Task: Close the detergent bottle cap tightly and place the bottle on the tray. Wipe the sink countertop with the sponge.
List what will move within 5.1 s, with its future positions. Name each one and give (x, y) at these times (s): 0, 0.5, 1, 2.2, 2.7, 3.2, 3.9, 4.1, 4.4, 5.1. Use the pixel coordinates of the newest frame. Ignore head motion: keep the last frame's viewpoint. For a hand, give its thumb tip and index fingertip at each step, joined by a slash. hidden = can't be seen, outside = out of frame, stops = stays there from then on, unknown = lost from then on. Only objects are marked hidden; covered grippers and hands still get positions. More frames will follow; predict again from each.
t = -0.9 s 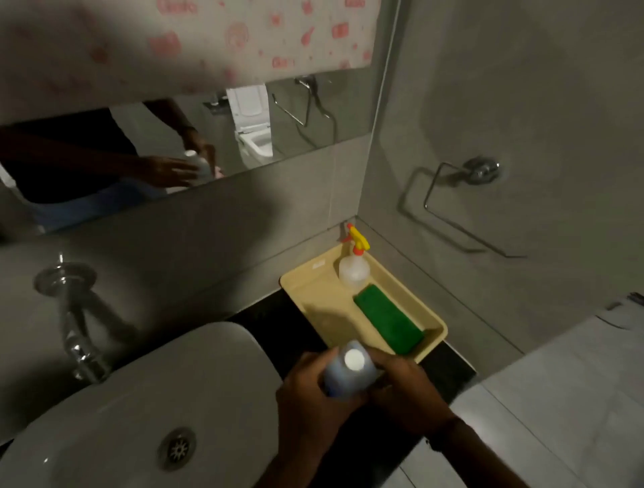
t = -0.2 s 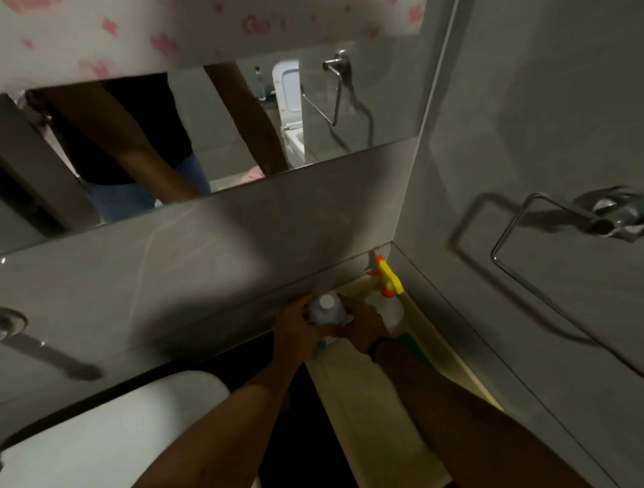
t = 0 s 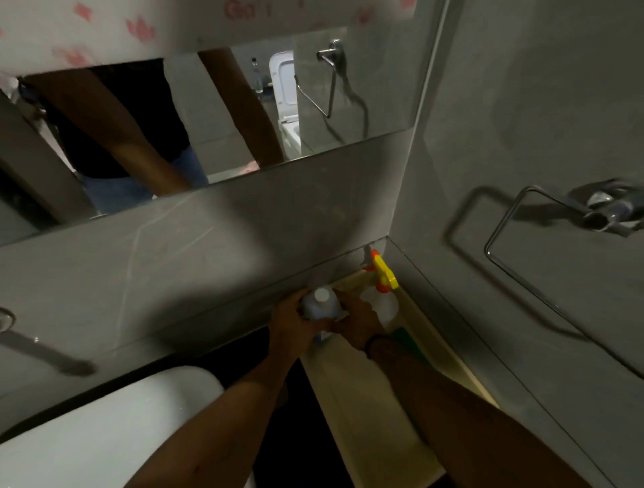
green sponge pad: (408, 344) (407, 365) (412, 371) (368, 474) (357, 480) (365, 470) outside outside outside outside
left hand: (331, 324)/(313, 297) (383, 400)/(369, 361) (389, 424)/(364, 381) outside outside outside outside outside outside outside
right hand: (320, 324)/(332, 291) (383, 391)/(399, 343) (399, 385)/(398, 349) outside outside outside outside outside outside outside

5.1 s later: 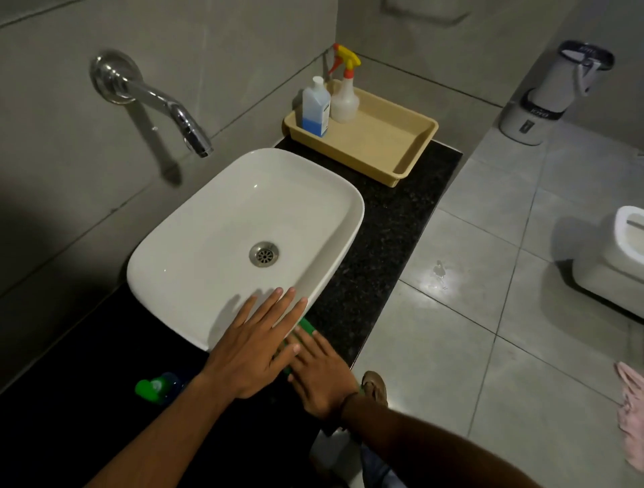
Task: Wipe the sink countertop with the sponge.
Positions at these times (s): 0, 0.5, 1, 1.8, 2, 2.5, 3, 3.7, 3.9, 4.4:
green sponge pad: (304, 337) (288, 361) (260, 394) (293, 417) (258, 407) (308, 336) (341, 286) (383, 228) (376, 215) (388, 173)
left hand: (297, 342)/(302, 298) (285, 337)/(302, 302) (283, 327)/(302, 300) (283, 327)/(301, 301) (283, 327)/(302, 301) (291, 327)/(308, 292) (307, 328)/(317, 280) (360, 257)/(350, 230) (361, 242)/(353, 218) (379, 147)/(364, 122)
right hand: (290, 377)/(281, 343) (282, 392)/(271, 360) (260, 424)/(245, 388) (311, 444)/(283, 418) (262, 448)/(244, 410) (301, 367)/(292, 333) (335, 313)/(328, 284) (381, 242)/(368, 218) (363, 219)/(354, 194) (396, 183)/(386, 163)

